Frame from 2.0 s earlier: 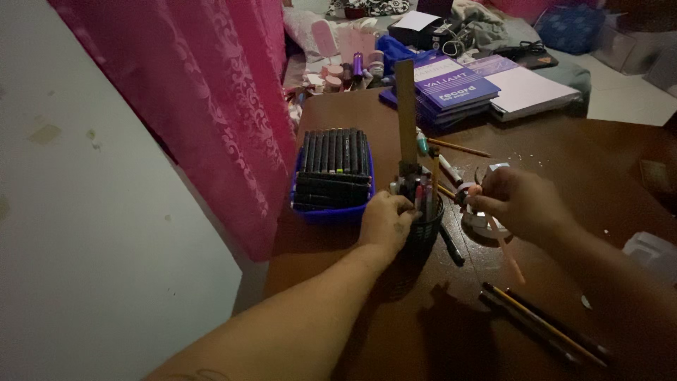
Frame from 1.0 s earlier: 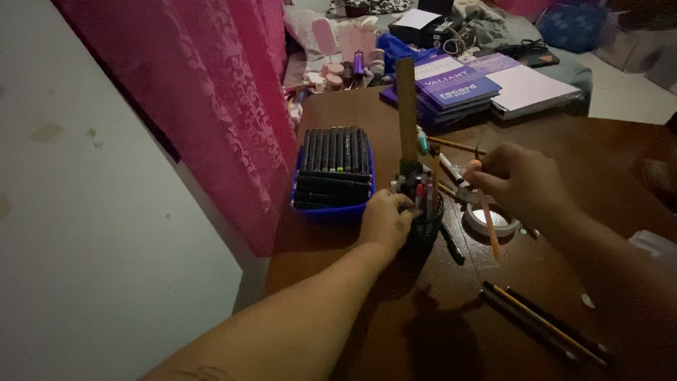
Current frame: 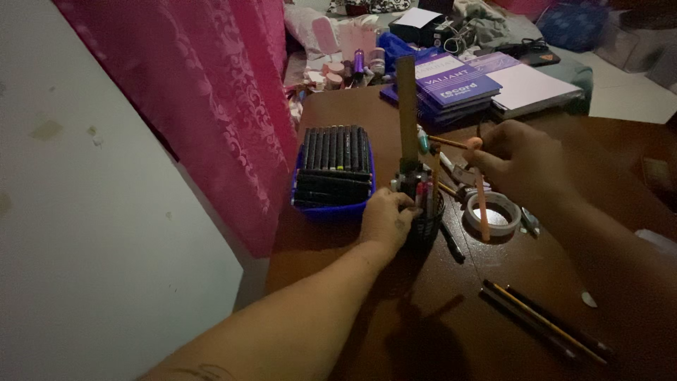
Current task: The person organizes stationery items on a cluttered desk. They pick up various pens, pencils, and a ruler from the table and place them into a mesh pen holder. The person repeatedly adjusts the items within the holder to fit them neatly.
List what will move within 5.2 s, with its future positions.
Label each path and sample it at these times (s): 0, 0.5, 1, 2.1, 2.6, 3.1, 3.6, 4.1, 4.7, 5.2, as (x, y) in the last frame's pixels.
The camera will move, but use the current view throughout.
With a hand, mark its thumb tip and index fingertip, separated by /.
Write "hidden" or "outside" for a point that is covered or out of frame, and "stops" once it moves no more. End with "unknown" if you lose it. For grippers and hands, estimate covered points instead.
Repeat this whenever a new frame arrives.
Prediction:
orange pen with round topper: (480, 190) (477, 181) (469, 173) (449, 168) (444, 166) (438, 167) (432, 180) (432, 182) (431, 183) (429, 190)
right hand: (467, 156)/(483, 150) (466, 146)/(482, 142) (461, 137)/(479, 130) (447, 138)/(465, 132) (443, 133)/(459, 124) (435, 137)/(453, 125) (428, 150)/(444, 141) (427, 156)/(442, 147) (426, 156)/(445, 148) (423, 165)/(436, 155)

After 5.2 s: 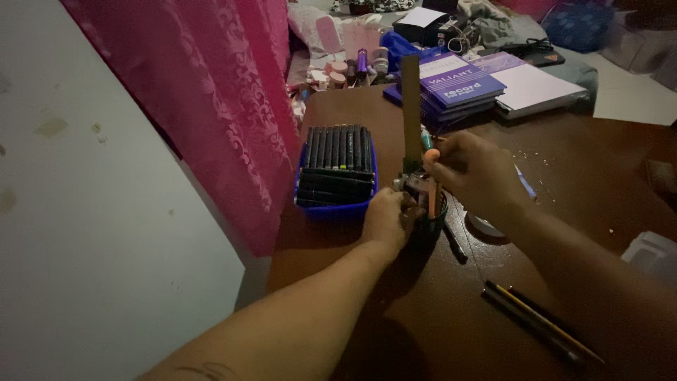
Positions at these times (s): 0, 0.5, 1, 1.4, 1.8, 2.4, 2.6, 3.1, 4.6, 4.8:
orange pen with round topper: (432, 189) (431, 193) (430, 199) (430, 199) (429, 198) (429, 193) (428, 193) (429, 193) (451, 185) (451, 185)
right hand: (426, 164)/(439, 155) (429, 173)/(441, 160) (426, 181)/(437, 172) (426, 185)/(433, 172) (427, 184)/(434, 175) (427, 183)/(433, 174) (427, 184)/(436, 178) (429, 185)/(437, 180) (509, 229)/(506, 227) (515, 256)/(522, 257)

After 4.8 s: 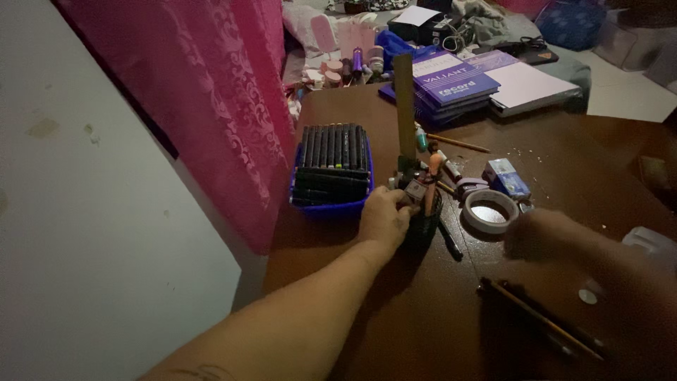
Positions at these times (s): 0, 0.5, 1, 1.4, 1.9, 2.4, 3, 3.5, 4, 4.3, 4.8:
black pen: (552, 315) (552, 315) (553, 314) (552, 309) (552, 304) (529, 262) (469, 170) (447, 154) (439, 159) (433, 167) (430, 177)
right hand: (509, 254)/(516, 254) (519, 283)/(532, 281) (518, 289)/(537, 286) (515, 288)/(533, 287) (512, 276)/(522, 282) (498, 238)/(504, 241) (469, 156)/(483, 147) (455, 133)/(471, 123) (447, 141)/(462, 128) (439, 150)/(451, 137) (434, 167)/(445, 151)

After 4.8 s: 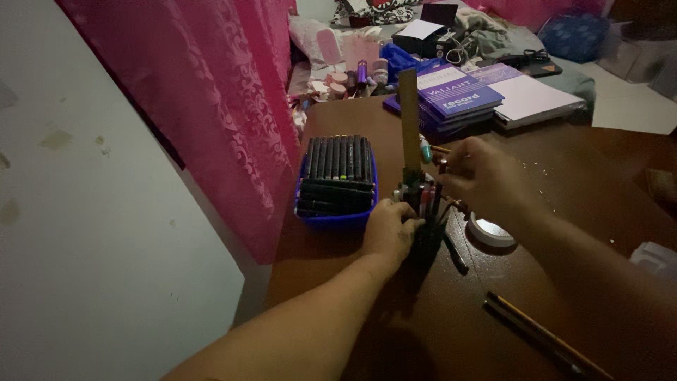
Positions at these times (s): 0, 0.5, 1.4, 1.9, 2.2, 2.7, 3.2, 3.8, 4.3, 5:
black pen: (438, 195) (433, 202) (428, 207) (427, 211) (427, 212) (426, 209) (431, 209) (441, 204) stops
left hand: (420, 222)/(413, 218) (413, 223)/(412, 218) (416, 221)/(412, 218) (415, 223)/(408, 210) (415, 221)/(410, 211) (410, 225)/(409, 214) (417, 222)/(408, 212) (422, 222)/(411, 213) (429, 228)/(420, 215) (470, 351)/(477, 320)
right hand: (440, 182)/(451, 166) (433, 191)/(443, 175) (429, 199)/(435, 183) (430, 206)/(438, 196) (431, 203)/(437, 197) (434, 205)/(438, 203) (440, 204)/(442, 199) (496, 214)/(497, 209) (512, 293)/(519, 298) (494, 294)/(494, 287)

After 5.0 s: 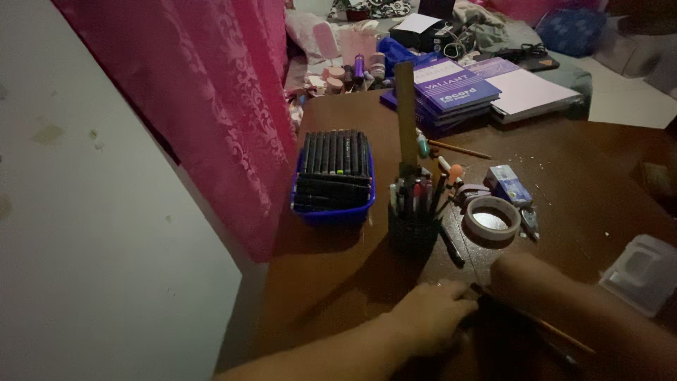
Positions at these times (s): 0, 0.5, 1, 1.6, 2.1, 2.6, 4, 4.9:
yellow pencil with black end: (534, 319) (527, 293) (519, 271) (484, 192) (463, 147) (443, 154) (429, 189) (427, 203)
black pen with silver band: (526, 328) (523, 326) (515, 323) (480, 300) (475, 296) stops
left hand: (464, 342)/(471, 311) (472, 348)/(485, 320) (473, 338)/(471, 315) (437, 315)/(435, 312) (413, 314)/(414, 287) (398, 306)/(384, 270) (401, 230)/(398, 219) (402, 236)/(397, 225)
right hand: (489, 286)/(489, 279) (494, 270)/(500, 272) (490, 241)/(499, 238) (496, 166)/(506, 159) (484, 120)/(498, 109) (464, 128)/(478, 113) (438, 179)/(449, 164) (432, 191)/(443, 177)

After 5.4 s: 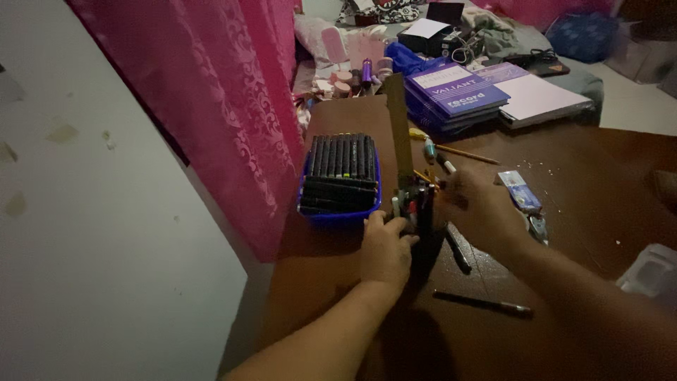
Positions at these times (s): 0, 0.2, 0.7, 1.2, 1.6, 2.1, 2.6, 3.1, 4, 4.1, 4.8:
yellow pencil with black end: (438, 208) (439, 208) (442, 202) (480, 122) (462, 161) (448, 188) (438, 187) (434, 183) stops
left hand: (413, 237)/(408, 224) (413, 237)/(408, 227) (414, 238)/(408, 226) (414, 236)/(410, 225) (415, 237)/(411, 226) (412, 237)/(410, 228) (398, 235)/(408, 220) (406, 238)/(407, 228) (415, 238)/(412, 231) stops
right hand: (439, 205)/(450, 193) (437, 206)/(451, 193) (441, 198)/(451, 191) (494, 103)/(519, 86) (474, 140)/(489, 127) (451, 161)/(466, 148) (437, 177)/(439, 148) (435, 174)/(439, 154) (474, 169)/(485, 145) (491, 171)/(503, 152) (475, 277)/(475, 276)

